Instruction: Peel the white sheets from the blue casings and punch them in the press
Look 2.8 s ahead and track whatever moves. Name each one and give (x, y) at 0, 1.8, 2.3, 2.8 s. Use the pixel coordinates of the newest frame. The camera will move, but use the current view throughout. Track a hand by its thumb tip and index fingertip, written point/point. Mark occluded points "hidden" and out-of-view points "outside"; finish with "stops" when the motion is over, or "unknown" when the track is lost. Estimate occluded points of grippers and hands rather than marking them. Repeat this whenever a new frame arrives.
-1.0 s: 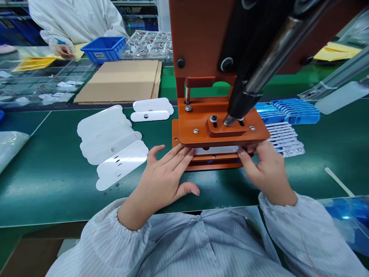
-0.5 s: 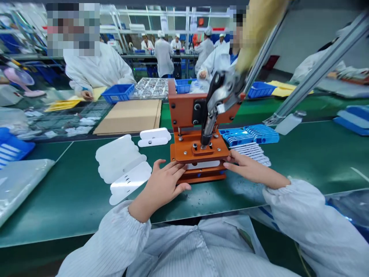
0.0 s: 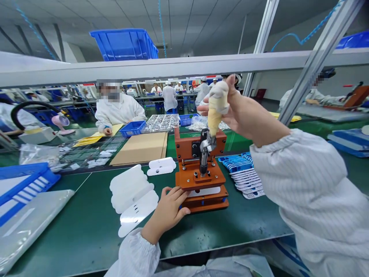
press lever with padded handle: (217, 104) hidden hidden (199, 110)
white casing with backing sheet: (204, 192) (200, 193) (160, 171) (163, 168)
left hand: (192, 207)/(192, 192) (188, 197)/(191, 192) (153, 172)/(151, 173) (159, 171)/(157, 166)

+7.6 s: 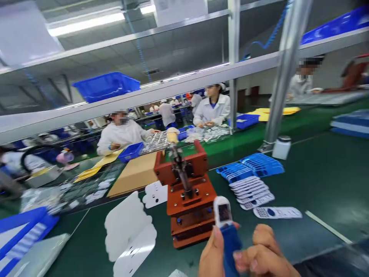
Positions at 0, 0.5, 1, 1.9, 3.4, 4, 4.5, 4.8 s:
white remote casing panel: hidden hidden (194, 250) (187, 241) (195, 218) stops
white oval sheet with hole: hidden hidden hidden hidden hidden (137, 260) (157, 272) (179, 260)

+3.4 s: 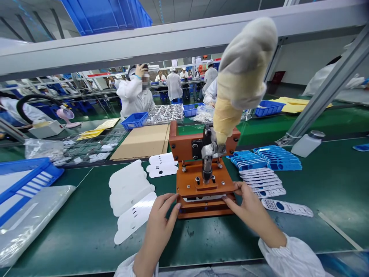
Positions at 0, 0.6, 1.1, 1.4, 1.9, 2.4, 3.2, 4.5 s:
white oval sheet with hole: hidden (139, 220) (162, 238) (189, 236) (207, 224) (220, 206) (219, 217) (204, 198)
left hand: (174, 204)/(175, 196) (142, 225)/(156, 213) (162, 244)/(173, 236) (211, 262)/(216, 253) (174, 222)/(178, 216) (173, 211)/(177, 204) (177, 223)/(178, 213) (186, 216)/(184, 197)
right hand: (226, 195)/(230, 190) (235, 197)/(240, 193) (227, 238)/(224, 227) (214, 258)/(205, 234) (232, 234)/(223, 212) (243, 213)/(254, 216) (243, 216)/(256, 223) (223, 193)/(224, 185)

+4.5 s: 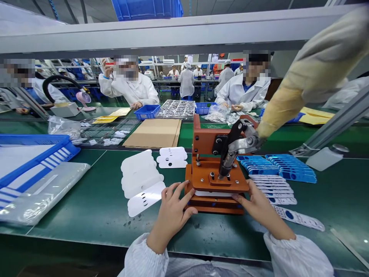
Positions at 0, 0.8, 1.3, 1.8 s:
left hand: (197, 207)/(194, 190) (199, 200)/(195, 194) (202, 203)/(202, 190) (182, 192)/(184, 179)
right hand: (234, 191)/(235, 184) (233, 197)/(235, 202) (231, 199)/(233, 195) unknown

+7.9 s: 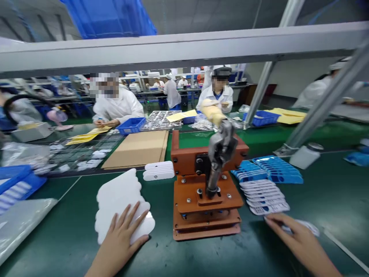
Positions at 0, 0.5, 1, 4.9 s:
white remote casing panel: (294, 225) (286, 225) (296, 244) (167, 235)
right hand: (268, 222)/(264, 220) (296, 234)/(289, 223) (297, 248)/(279, 235) outside

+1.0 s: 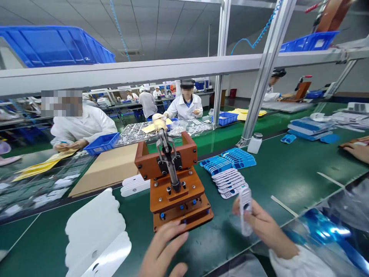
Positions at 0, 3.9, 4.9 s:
white remote casing panel: (246, 209) (145, 237) (179, 241)
right hand: (242, 211)/(234, 207) (308, 189)/(307, 191) (201, 241)/(200, 217)

